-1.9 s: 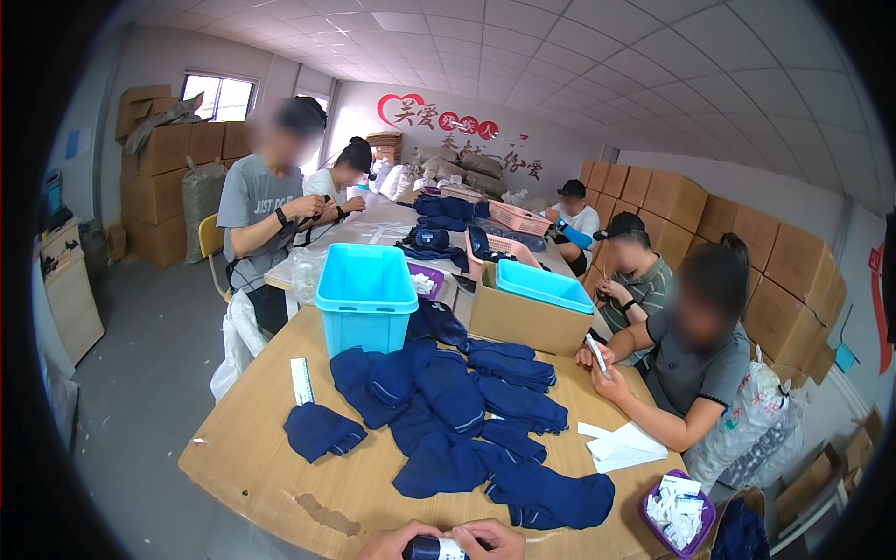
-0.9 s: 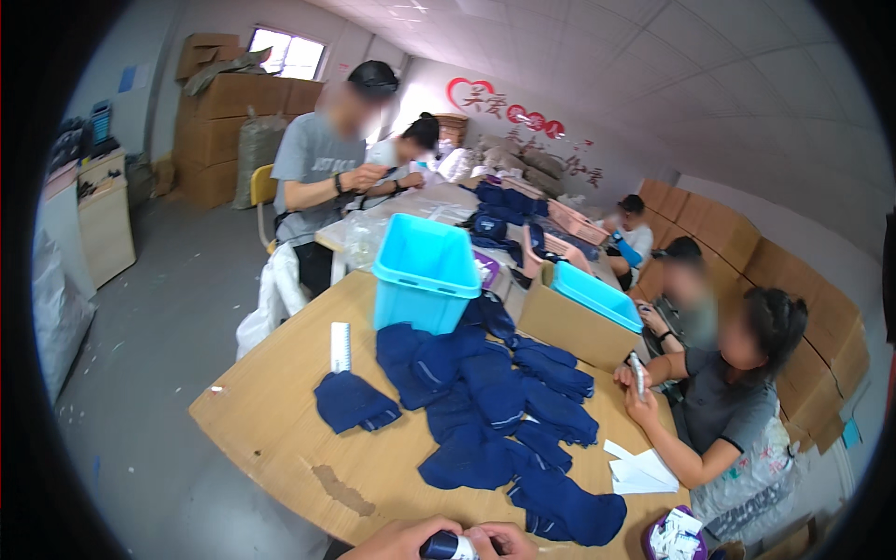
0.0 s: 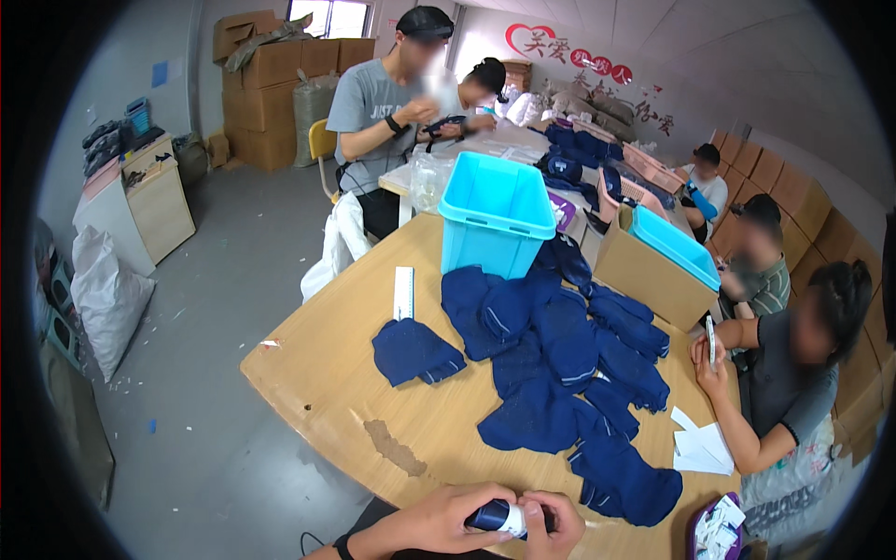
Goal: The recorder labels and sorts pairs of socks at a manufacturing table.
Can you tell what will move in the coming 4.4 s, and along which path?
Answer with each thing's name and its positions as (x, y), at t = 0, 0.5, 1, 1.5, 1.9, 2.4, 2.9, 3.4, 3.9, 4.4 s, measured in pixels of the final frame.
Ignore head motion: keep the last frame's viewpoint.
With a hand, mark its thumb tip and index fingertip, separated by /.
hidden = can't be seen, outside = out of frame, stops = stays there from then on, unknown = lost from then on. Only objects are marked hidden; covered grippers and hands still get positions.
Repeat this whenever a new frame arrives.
rolled navy socks with white label band: (510, 519) (516, 525) (659, 464) (729, 234) (442, 141) (318, 215) (314, 252) (333, 234) (336, 254) hidden
left hand: (508, 533)/(510, 507) (501, 524)/(506, 491) (481, 502)/(481, 500) (493, 485)/(491, 492) (498, 485)/(485, 497) (504, 485)/(492, 497) (506, 496)/(489, 513) (524, 522)/(505, 527) (526, 522)/(503, 532) (510, 523)/(489, 532)
right hand: (525, 503)/(527, 494) (493, 544)/(526, 505) (616, 500)/(686, 441) (762, 313)/(784, 203) (445, 162)/(508, 87) (322, 228)/(312, 190) (304, 263)/(312, 236) (326, 241)/(331, 219) (360, 219)/(356, 190) (345, 213)/(345, 200)

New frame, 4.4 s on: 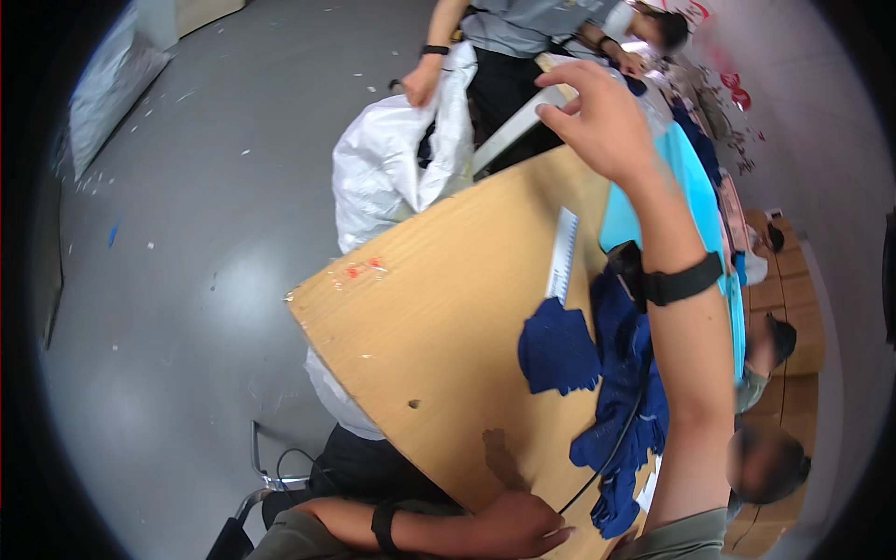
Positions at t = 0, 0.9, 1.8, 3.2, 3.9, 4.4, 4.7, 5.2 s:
flat pair of navy socks: (661, 374) (661, 374) (661, 374) (660, 360) (679, 366) (678, 419) (604, 416) (587, 415)
left hand: (563, 534)/(534, 531) (547, 511)/(513, 517) (534, 504)/(513, 514) (546, 514)/(517, 520) (558, 515)/(532, 522) (564, 522)/(539, 523) (555, 536)/(539, 532) (388, 440)/(357, 393)
right hand: (555, 104)/(557, 83) (633, 559)/(622, 556) (578, 468)/(607, 439) (652, 391)/(663, 374) (701, 386)/(706, 376) (699, 441)/(706, 422) (614, 418)/(613, 401) (594, 392)/(601, 385)

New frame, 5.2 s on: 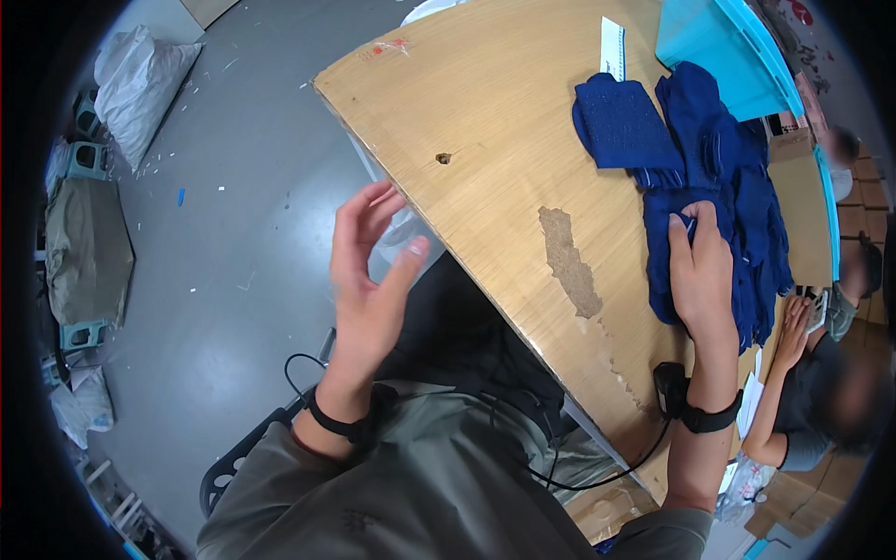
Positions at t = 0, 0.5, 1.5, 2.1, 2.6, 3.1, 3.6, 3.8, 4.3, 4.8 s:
left hand: (420, 243)/(386, 186) (396, 212)/(399, 213) (389, 219)/(398, 213) (384, 219)/(397, 217) (381, 223)/(394, 216) (382, 224)/(390, 228) (381, 218)/(395, 219) (385, 215)/(401, 216) (388, 218)/(402, 212) (380, 219)/(401, 214)

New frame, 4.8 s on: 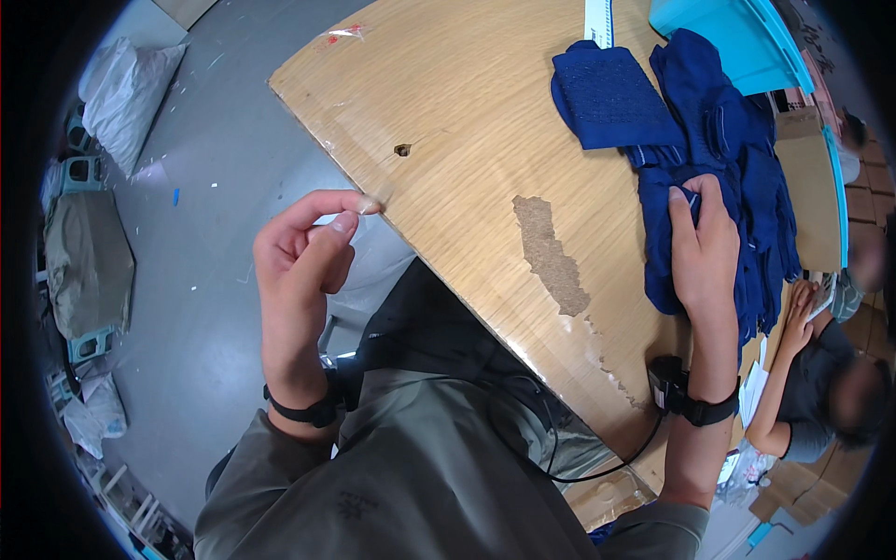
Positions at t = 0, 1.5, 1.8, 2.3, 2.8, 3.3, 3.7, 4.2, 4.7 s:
left hand: (345, 218)/(368, 210) (366, 211)/(356, 199) (352, 211)/(360, 214) (357, 202)/(363, 208) (356, 210)/(366, 219) (382, 219)/(375, 227) (386, 213)/(391, 221) (383, 207)/(380, 217) (379, 204)/(379, 213)

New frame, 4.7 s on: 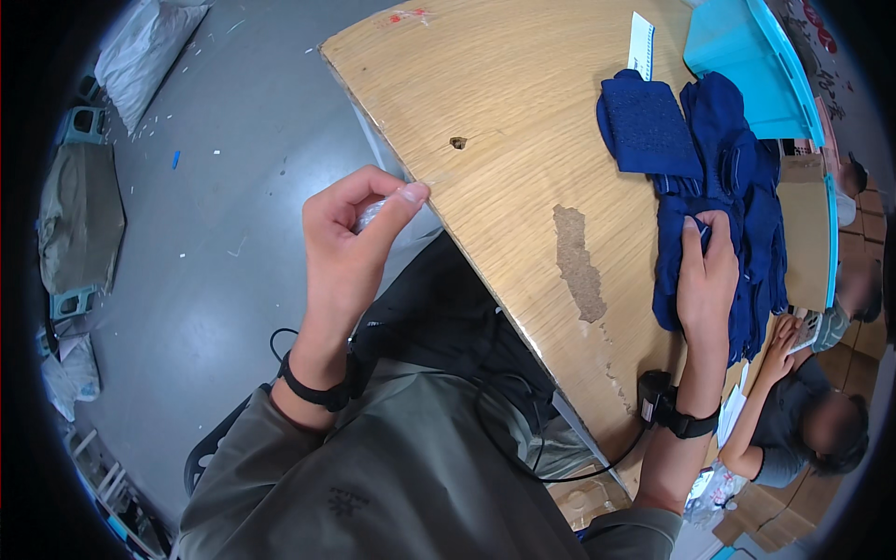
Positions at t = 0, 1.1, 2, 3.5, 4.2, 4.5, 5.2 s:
left hand: (419, 192)/(414, 201) (379, 190)/(412, 199) (390, 196)/(425, 182) (390, 191)/(403, 199) (404, 189)/(404, 201) (400, 192)/(405, 199) (400, 179)/(398, 186)

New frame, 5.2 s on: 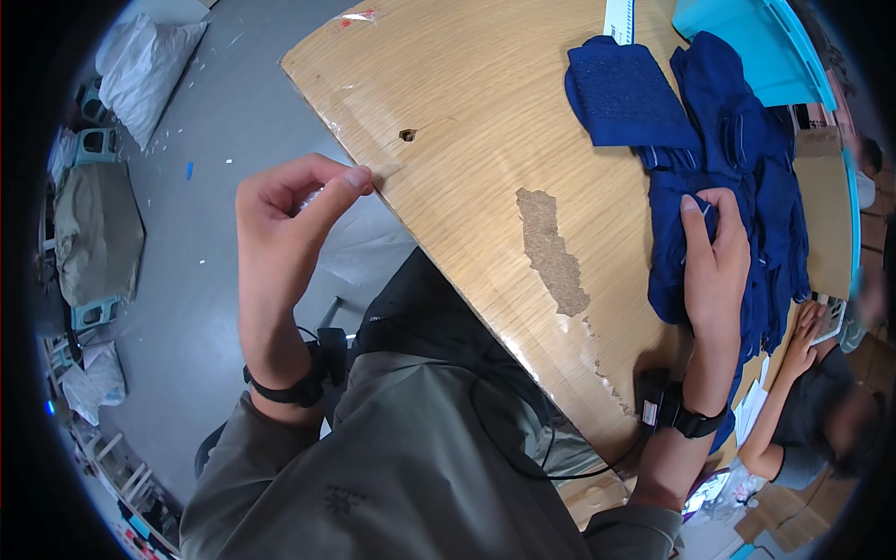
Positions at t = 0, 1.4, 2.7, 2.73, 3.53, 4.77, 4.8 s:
flat pair of navy socks: (679, 238) (682, 239) (669, 225) (658, 225) (648, 214) (637, 209) (636, 209)
left hand: (361, 177)/(363, 184) (359, 181)/(359, 193) (356, 197)/(355, 228) (356, 201)/(357, 229) (352, 178)/(367, 180) (347, 179)/(359, 160) (348, 178)/(360, 160)
right hand: (692, 198)/(700, 205) (693, 199)/(701, 205) (670, 199)/(683, 196) (666, 202)/(679, 200) (654, 188)/(662, 184) (647, 184)/(653, 175) (646, 183)/(653, 176)

